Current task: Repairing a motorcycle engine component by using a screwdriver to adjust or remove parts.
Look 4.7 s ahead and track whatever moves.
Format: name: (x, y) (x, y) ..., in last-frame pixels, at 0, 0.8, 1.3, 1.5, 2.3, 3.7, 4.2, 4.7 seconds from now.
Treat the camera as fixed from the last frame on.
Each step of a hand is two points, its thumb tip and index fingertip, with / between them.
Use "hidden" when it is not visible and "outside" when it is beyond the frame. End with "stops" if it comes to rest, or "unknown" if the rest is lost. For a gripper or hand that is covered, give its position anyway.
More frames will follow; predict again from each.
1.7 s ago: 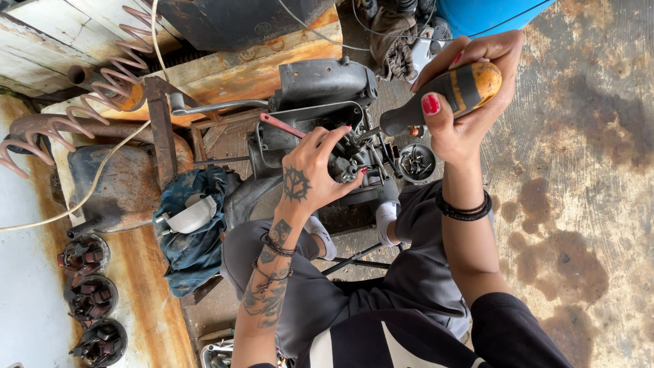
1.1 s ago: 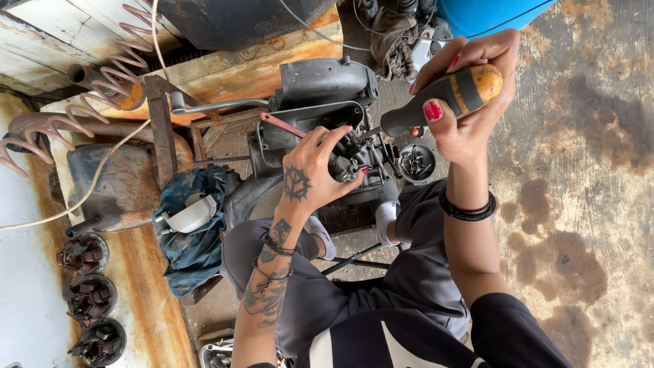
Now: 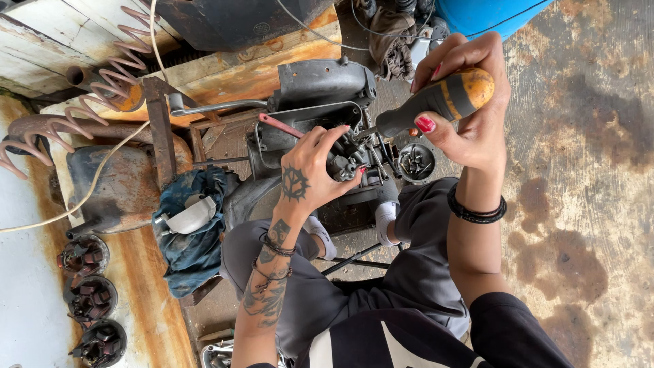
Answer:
gray and yellow screwdriver: (430, 104) (432, 98) (428, 103) (428, 101) (423, 93) (426, 99) (425, 96) (422, 93)
right hand: (420, 120)/(446, 75) (421, 124)/(465, 53) (436, 134)/(452, 62) (440, 130)/(451, 58) (447, 109)/(463, 50) (474, 94)/(471, 72) (468, 84)/(468, 53) (463, 94)/(473, 46)

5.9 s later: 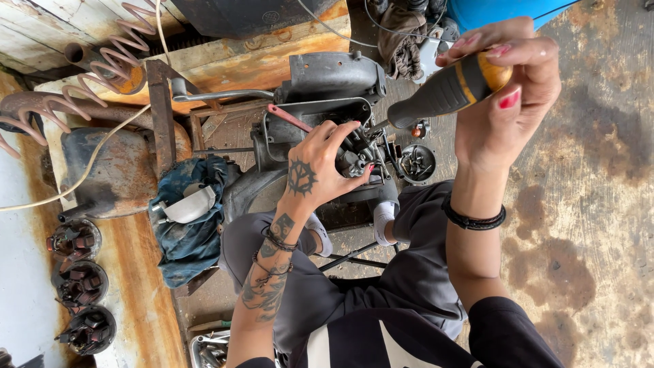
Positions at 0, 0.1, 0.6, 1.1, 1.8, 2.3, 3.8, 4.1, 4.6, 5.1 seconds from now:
right hand: (509, 91)/(496, 63) (501, 96)/(496, 63) (507, 77)/(499, 46) (494, 90)/(499, 57) (496, 97)/(493, 54) (507, 78)/(512, 35) (485, 86)/(486, 37) (488, 87)/(487, 36) (484, 92)/(490, 42) (483, 85)/(499, 45)

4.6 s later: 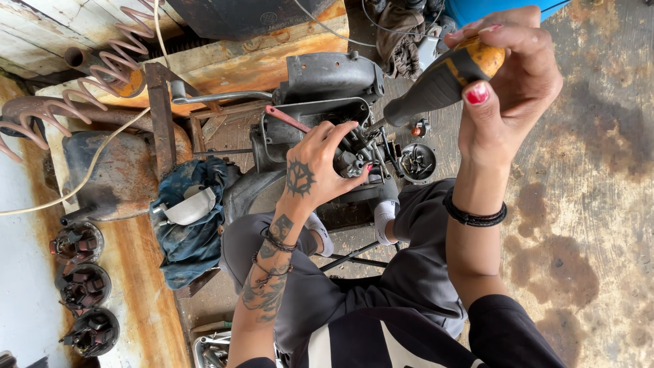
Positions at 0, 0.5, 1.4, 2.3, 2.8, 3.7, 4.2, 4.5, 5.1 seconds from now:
right hand: (477, 91)/(483, 41) (475, 84)/(491, 44) (476, 83)/(493, 46) (486, 92)/(493, 54) (502, 67)/(498, 38) (504, 65)/(492, 44) (486, 87)/(493, 52) (493, 75)/(492, 42) (478, 96)/(490, 43)

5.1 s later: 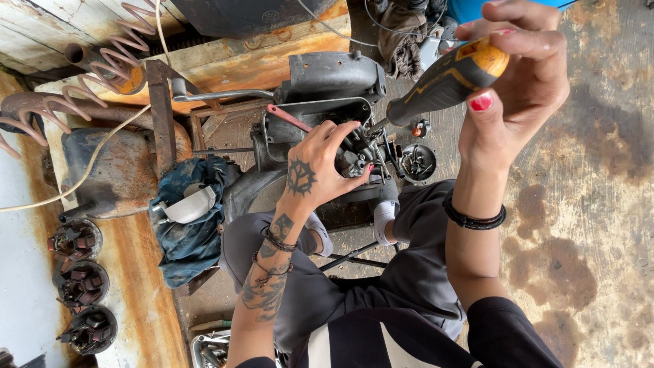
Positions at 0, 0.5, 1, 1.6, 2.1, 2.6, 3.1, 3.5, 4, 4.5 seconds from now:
right hand: (484, 97)/(496, 44) (485, 91)/(495, 48) (493, 80)/(499, 50) (500, 82)/(499, 48) (502, 68)/(510, 35) (489, 82)/(508, 46) (499, 91)/(514, 50) (511, 72)/(511, 46) (516, 68)/(506, 40) (514, 66)/(501, 39)

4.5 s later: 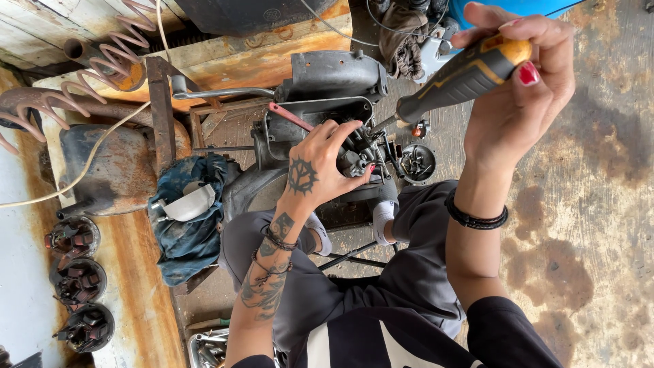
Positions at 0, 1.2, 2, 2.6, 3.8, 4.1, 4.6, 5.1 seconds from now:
gray and yellow screwdriver: (457, 82) (454, 80) (457, 72) stops
right hand: (520, 65)/(507, 38) (534, 60)/(504, 29) (534, 52)/(510, 18) (533, 49)/(515, 14) (524, 59)/(518, 21) (524, 57)/(517, 21) (522, 61)/(518, 23) (524, 53)/(517, 19)

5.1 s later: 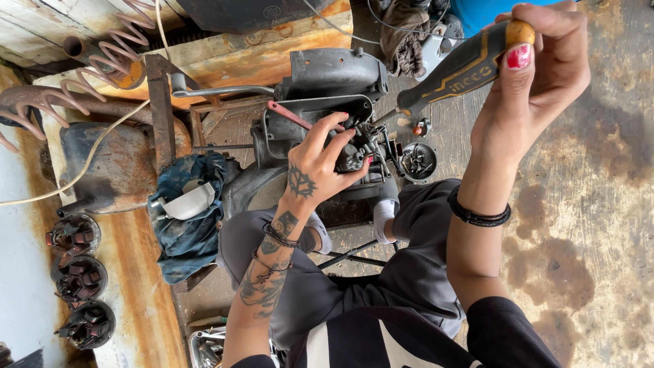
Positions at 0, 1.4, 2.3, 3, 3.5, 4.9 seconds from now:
left hand: (368, 151)/(354, 132) (374, 153)/(328, 132) (372, 162)/(343, 130) (374, 161)/(342, 139) (370, 159)/(343, 129) (372, 162)/(338, 140)
right hand: (524, 52)/(517, 17) (520, 53)/(515, 20) (528, 49)/(542, 10) (503, 66)/(516, 22) (502, 62)/(513, 6) (482, 68)/(513, 15)

